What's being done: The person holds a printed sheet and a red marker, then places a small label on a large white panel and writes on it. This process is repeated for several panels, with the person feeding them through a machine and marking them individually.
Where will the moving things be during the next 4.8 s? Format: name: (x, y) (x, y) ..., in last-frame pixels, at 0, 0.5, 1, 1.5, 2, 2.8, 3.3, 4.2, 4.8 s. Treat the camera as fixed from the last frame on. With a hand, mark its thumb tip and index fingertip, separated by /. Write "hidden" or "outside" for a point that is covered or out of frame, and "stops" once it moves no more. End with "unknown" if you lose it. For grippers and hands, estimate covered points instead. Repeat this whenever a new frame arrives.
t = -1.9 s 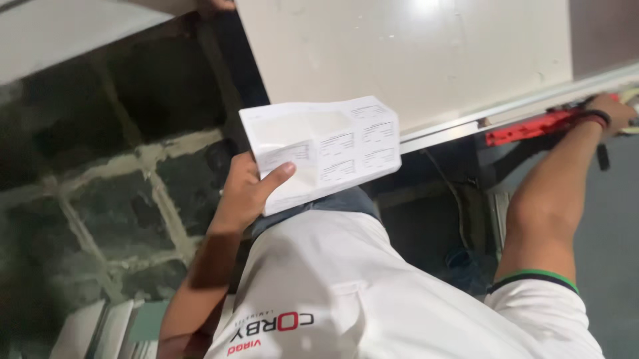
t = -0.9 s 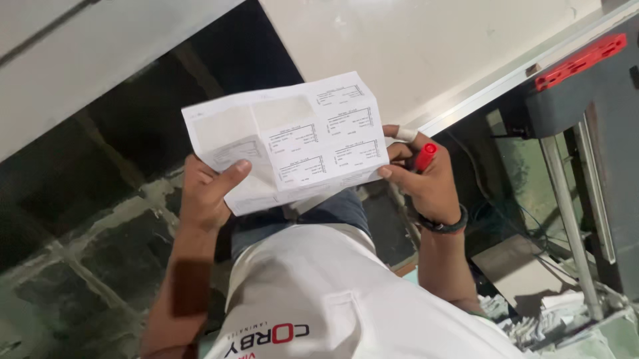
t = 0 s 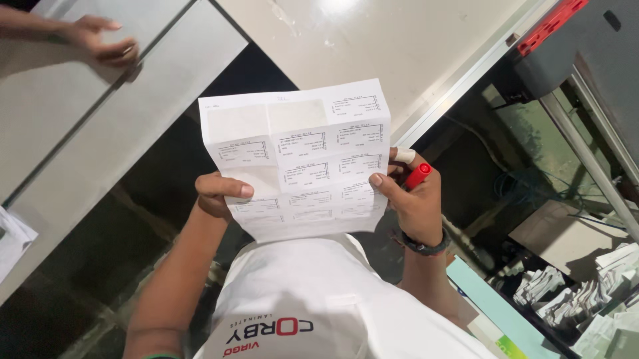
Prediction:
printed label sheet: (298, 160) (321, 125) (323, 123) (319, 64) (302, 39) (274, 48) (271, 34) (268, 39) (244, 77)
red-capped marker: (416, 177) (433, 152) (397, 141) (397, 101) (369, 68) (332, 59) (337, 57) (345, 37) (452, 58)
left hand: (240, 192)/(284, 156) (251, 165)/(294, 133) (290, 145)/(310, 115) (282, 98)/(308, 88) (263, 84)/(287, 78) (239, 92)/(276, 61) (227, 59)/(271, 56) (252, 41)/(278, 54) (212, 87)/(228, 64)
right hand: (374, 175)/(379, 155) (393, 149)/(399, 130) (374, 142)/(384, 117) (367, 90)/(371, 77) (344, 54)/(351, 44) (313, 48)/(321, 47) (317, 45)/(330, 49) (316, 30)/(328, 32) (476, 33)/(463, 41)

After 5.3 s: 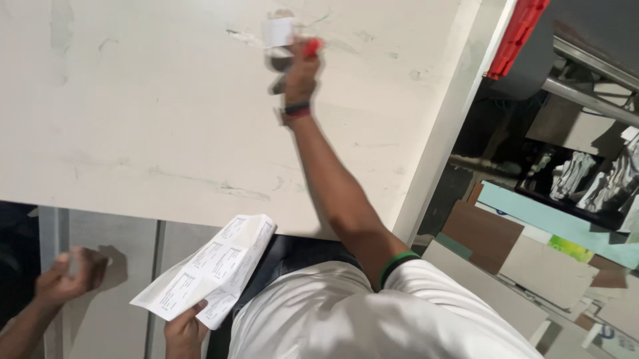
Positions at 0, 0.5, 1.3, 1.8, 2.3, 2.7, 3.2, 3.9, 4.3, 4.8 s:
printed label sheet: (212, 272) (216, 261) (217, 250) (217, 256) (232, 255) (235, 260) (244, 260) (250, 243) (239, 250) (250, 238)
red-capped marker: (300, 62) (425, 91) (354, 108) (356, 112) (334, 110) (326, 124) (349, 123) (334, 118) (361, 105) (324, 136)
small white label: (280, 32) (436, 57) (352, 85) stops
left hand: (201, 300)/(199, 279) (127, 226)/(166, 223) (107, 208)/(156, 219) (108, 206)/(156, 216) (189, 258)/(192, 243) (220, 289)/(221, 278) (223, 291)/(224, 266) (237, 273)/(235, 261) (226, 279)/(221, 270) (233, 262)/(234, 238)
right hand: (300, 30)/(308, 32) (449, 64)/(435, 65) (349, 106)/(359, 85) (354, 106)/(365, 86) (327, 105)/(336, 82) (320, 119)/(333, 92) (347, 115)/(361, 91) (329, 114)/(333, 92) (353, 105)/(355, 93) (317, 135)/(316, 115)

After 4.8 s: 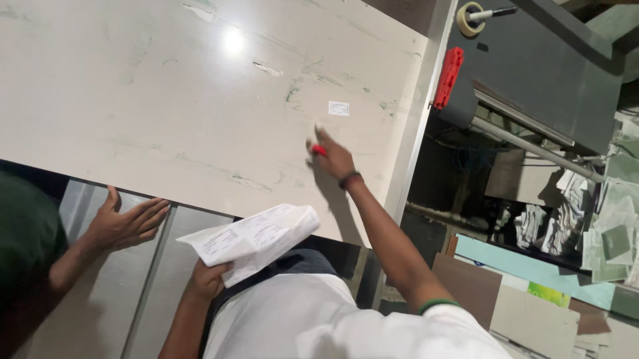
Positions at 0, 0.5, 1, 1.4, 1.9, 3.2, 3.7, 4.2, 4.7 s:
printed label sheet: (252, 240) (334, 250) (469, 315) (466, 316) outside outside outside outside outside
red-capped marker: (319, 151) (396, 263) (507, 355) (503, 355) outside hidden hidden outside outside
large white panel: (205, 90) (205, 90) (280, 124) (268, 126) (261, 146) hidden hidden hidden hidden
left hand: (233, 263)/(237, 239) (293, 253)/(311, 235) (328, 246)/(323, 202) (332, 243)/(317, 193) (335, 234)/(326, 185) (303, 329)/(297, 312) outside outside outside
right hand: (314, 148)/(313, 135) (381, 263)/(377, 262) (490, 331)/(501, 317) (488, 331)/(498, 316) outside outside outside outside outside

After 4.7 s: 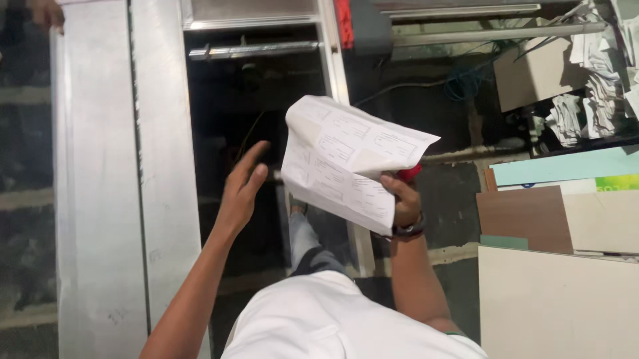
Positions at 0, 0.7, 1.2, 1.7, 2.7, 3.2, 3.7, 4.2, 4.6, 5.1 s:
printed label sheet: (347, 160) (299, 252) (278, 209) (269, 160) (274, 213) (254, 208) (255, 207) (246, 200) stops
red-capped marker: (409, 175) (382, 220) (348, 161) (337, 129) (332, 192) (350, 184) (313, 190) (310, 186) (312, 186) (305, 187)
left hand: (260, 168)/(263, 145) (245, 264)/(229, 229) (230, 226)/(207, 192) (238, 215)/(231, 193) (238, 230)/(242, 213) (233, 211)/(233, 191) (230, 207)/(229, 189) (219, 210)/(220, 195) (217, 209)/(218, 195) (213, 207)/(204, 180)
right hand: (385, 180)/(376, 155) (363, 215)/(362, 230) (325, 163)/(315, 165) (313, 126)/(308, 132) (313, 184)/(311, 186) (347, 160)/(341, 157) (299, 189)/(302, 184) (288, 185)/(291, 170) (289, 185)/(292, 169) (281, 196)/(284, 166)

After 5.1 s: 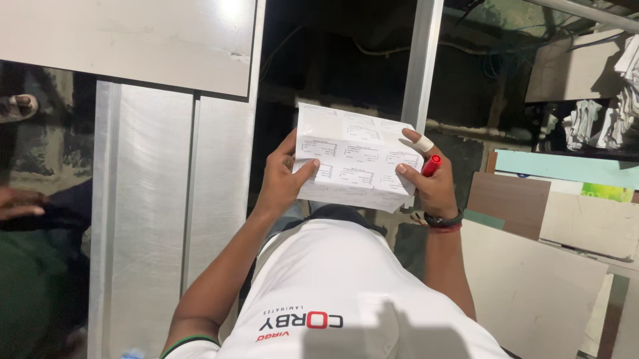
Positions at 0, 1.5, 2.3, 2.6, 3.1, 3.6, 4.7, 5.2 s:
printed label sheet: (357, 158) (369, 133) (378, 100) (382, 65) (384, 67) (382, 55) hidden (363, 92)
red-capped marker: (430, 168) (518, 166) (484, 63) (458, 19) hidden hidden hidden (343, 46)
left hand: (319, 162)/(313, 126) (368, 149)/(375, 124) (399, 89)/(379, 104) (417, 50)/(387, 63) (414, 65)/(388, 73) (415, 53)/(383, 61) (397, 68)/(375, 69) (385, 102)/(365, 104)
right hand: (399, 169)/(406, 134) (504, 154)/(495, 147) (485, 26)/(469, 27) outside (446, 26)/(439, 28) (432, 57)/(430, 58) (345, 61)/(343, 56) (337, 53)/(335, 48)

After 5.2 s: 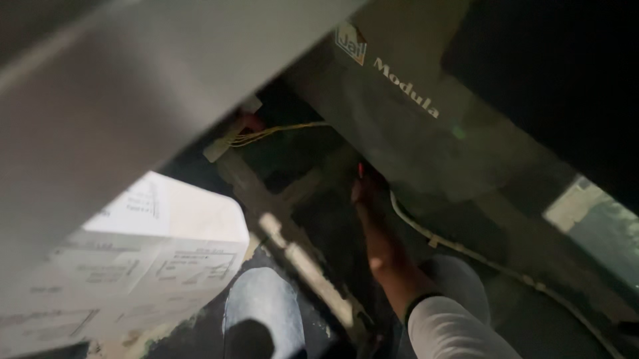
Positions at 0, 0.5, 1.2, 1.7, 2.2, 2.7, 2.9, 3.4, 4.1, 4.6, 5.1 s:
printed label sheet: (130, 254) outside (54, 144) (47, 161) (209, 49) (217, 71) (235, 49) (266, 82) (400, 214) (491, 314) (551, 292)
red-capped marker: (360, 173) (330, 256) hidden hidden hidden hidden hidden hidden hidden hidden hidden
aluminium saw fence with grey carriage: (130, 90) (130, 90) (130, 90) (130, 90) (130, 90) (130, 90) (431, 192) (502, 227) outside outside hidden
left hand: outside/(144, 296) (37, 223)/(71, 231) (76, 221)/(99, 152) unknown
right hand: (344, 177)/(349, 169) (310, 283)/(308, 270) unknown

